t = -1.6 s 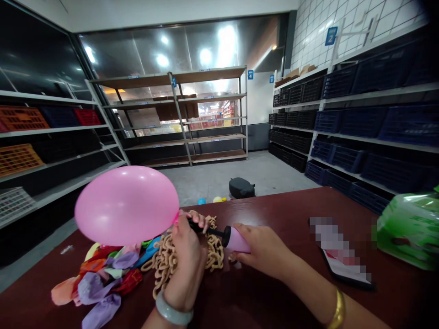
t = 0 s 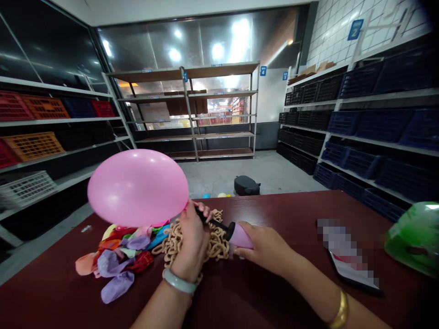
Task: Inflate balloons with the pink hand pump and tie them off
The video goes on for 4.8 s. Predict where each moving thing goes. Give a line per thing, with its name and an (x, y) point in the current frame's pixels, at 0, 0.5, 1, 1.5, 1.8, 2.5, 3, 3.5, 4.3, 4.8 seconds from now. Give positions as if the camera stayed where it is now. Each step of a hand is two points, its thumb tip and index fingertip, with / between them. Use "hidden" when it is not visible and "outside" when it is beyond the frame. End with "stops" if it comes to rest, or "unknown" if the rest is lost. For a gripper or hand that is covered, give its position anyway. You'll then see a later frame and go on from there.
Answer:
light pink inflated balloon: (138, 188) (97, 210) (149, 201) (81, 203) (136, 197) (165, 193) (160, 189) (191, 176) (178, 185) (229, 177)
pink hand pump: (243, 238) (252, 234) (243, 237) (248, 238) (249, 237) (249, 241) (250, 239) (259, 245) (272, 223) (287, 231)
left hand: (195, 198)/(196, 206) (178, 196)/(182, 204) (213, 204)/(215, 214) (171, 194)/(173, 202) (193, 199)/(196, 207) (215, 207)/(218, 212) (212, 202)/(216, 210) (217, 204)/(221, 207) (206, 199)/(208, 205) (240, 216)/(240, 222)
right hand: (237, 251)/(237, 230) (244, 247)/(243, 222) (237, 249)/(236, 226) (243, 252)/(240, 230) (243, 250)/(242, 227) (244, 246)/(235, 224) (244, 247)/(236, 223) (243, 245)/(235, 223) (269, 226)/(267, 211) (230, 216)/(232, 226)

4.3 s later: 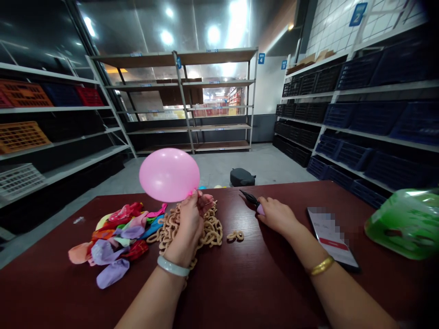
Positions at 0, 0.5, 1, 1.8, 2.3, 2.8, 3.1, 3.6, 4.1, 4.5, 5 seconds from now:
light pink inflated balloon: (169, 175) (222, 166) (220, 157) (238, 151) (223, 151) (143, 163) (124, 156) (145, 166) (186, 164) (195, 161) (210, 163)
pink hand pump: (263, 211) (279, 219) stops
short tan cord piece: hidden hidden hidden hidden hidden hidden (188, 189) (195, 181) (202, 191) (209, 192) (208, 197)
left hand: (199, 189)/(201, 195) (232, 205)/(232, 210) (226, 200)/(230, 200) (229, 201)/(232, 212) (188, 187)/(189, 197) (154, 186)/(159, 192) (151, 187)/(157, 193) (161, 185)/(165, 192) (191, 191)/(190, 193) (200, 193)/(199, 192) (209, 193)/(206, 197)
right hand: (261, 214)/(259, 200) (222, 204)/(224, 214) (219, 192)/(222, 200) (227, 193)/(231, 200) (199, 194)/(196, 193) (185, 202)/(187, 197) (190, 189)/(191, 195) (196, 170)/(198, 174) (205, 179)/(199, 197) (209, 183)/(214, 200) (208, 186)/(214, 196)

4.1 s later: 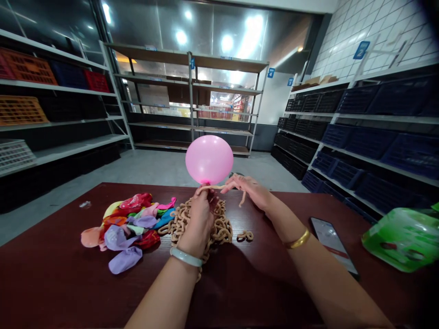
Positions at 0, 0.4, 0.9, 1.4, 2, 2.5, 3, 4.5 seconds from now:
light pink inflated balloon: (209, 161) (216, 159) (230, 163) (251, 175) (265, 174) (250, 153) (229, 160) (235, 173)
short tan cord piece: (225, 187) (229, 189) (227, 194) (229, 195) (232, 197) (236, 195) (246, 193) (235, 206)
left hand: (211, 186)/(209, 188) (217, 190)/(216, 189) (227, 190)/(223, 194) (237, 198)/(233, 201) (238, 198)/(233, 203) (246, 195)/(239, 198) (244, 199)/(240, 196) (239, 206)/(240, 206)
right hand: (233, 176)/(223, 192) (235, 181)/(235, 197) (232, 184)/(234, 194) (224, 194)/(215, 183) (213, 172)/(211, 174) (238, 194)/(236, 197) (247, 191)/(244, 196) (239, 201)/(239, 199)

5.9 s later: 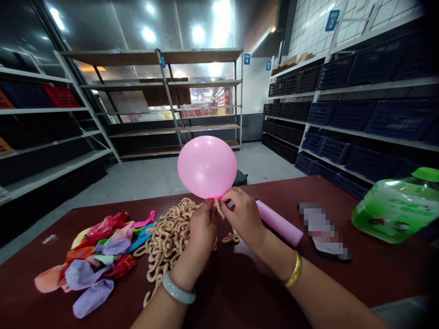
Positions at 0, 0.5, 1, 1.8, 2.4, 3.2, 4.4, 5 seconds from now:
light pink inflated balloon: (207, 167) (210, 169) (202, 173) (201, 165) (201, 163) (201, 170) (195, 160) (176, 180)
short tan cord piece: (219, 207) (212, 206) (213, 207) (215, 209) (220, 209) (217, 207) (207, 180) hidden
left hand: (216, 206)/(219, 205) (213, 203)/(218, 204) (217, 205)/(221, 205) (212, 201)/(217, 204) (217, 203)/(222, 204) (220, 203)/(223, 203) (202, 202)/(209, 212) (188, 201)/(198, 210)
right hand: (221, 200)/(223, 205) (219, 201)/(215, 204) (218, 204)/(216, 201) (219, 203)/(222, 206) (223, 195)/(222, 199) (216, 202)/(218, 205) (204, 172)/(205, 173) (153, 216)/(147, 212)

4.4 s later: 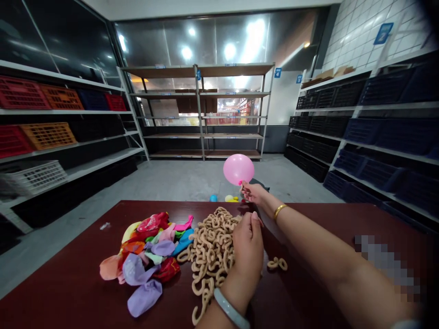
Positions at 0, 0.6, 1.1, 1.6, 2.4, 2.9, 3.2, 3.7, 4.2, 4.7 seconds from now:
light pink inflated balloon: (239, 169) (228, 188) (228, 188) hidden hidden hidden hidden hidden hidden hidden
pink hand pump: (325, 246) (325, 246) (325, 246) (325, 246) (304, 228) (292, 239) (294, 239) stops
hot pink uninflated balloon: (183, 225) (183, 225) (204, 205) (245, 205) (236, 207) (232, 206) (236, 207) (231, 202) (237, 205) (233, 203)
left hand: (254, 216)/(260, 228) (243, 213)/(251, 224) (237, 209)/(246, 221) (242, 208)/(252, 205) (237, 207)/(238, 200) (238, 206)/(238, 199) (247, 207)/(243, 201) (251, 208)/(241, 196) (249, 206)/(248, 201) (247, 205)/(244, 200)
right hand: (241, 181)/(240, 182) (193, 219)/(188, 215) (201, 202)/(201, 204) (247, 208)/(239, 200) (295, 233)/(294, 218) (282, 242)/(275, 218) (283, 243)/(276, 219) (283, 245)/(274, 221) (279, 241)/(273, 217) (280, 243)/(272, 218)

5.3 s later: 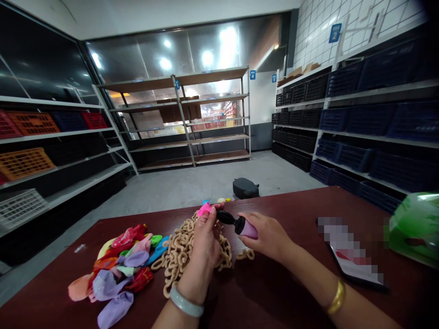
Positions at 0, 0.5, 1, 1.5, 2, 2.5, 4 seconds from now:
pink hand pump: (251, 230) (250, 230) (250, 231) (248, 232) (236, 236) (239, 236) (235, 235)
hot pink uninflated balloon: (204, 210) (204, 208) (202, 207) (205, 212) (187, 213) (190, 208) (180, 205)
left hand: (215, 208)/(217, 206) (212, 207)/(217, 203) (212, 207)/(215, 203) (217, 209)/(220, 210) (199, 207)/(198, 210) (201, 206)/(198, 201) (185, 208)/(188, 205)
right hand: (243, 236)/(239, 214) (242, 236)/(237, 215) (243, 239)/(237, 217) (241, 238)/(237, 216) (236, 245)/(229, 218) (240, 243)/(233, 217) (235, 245)/(229, 218)

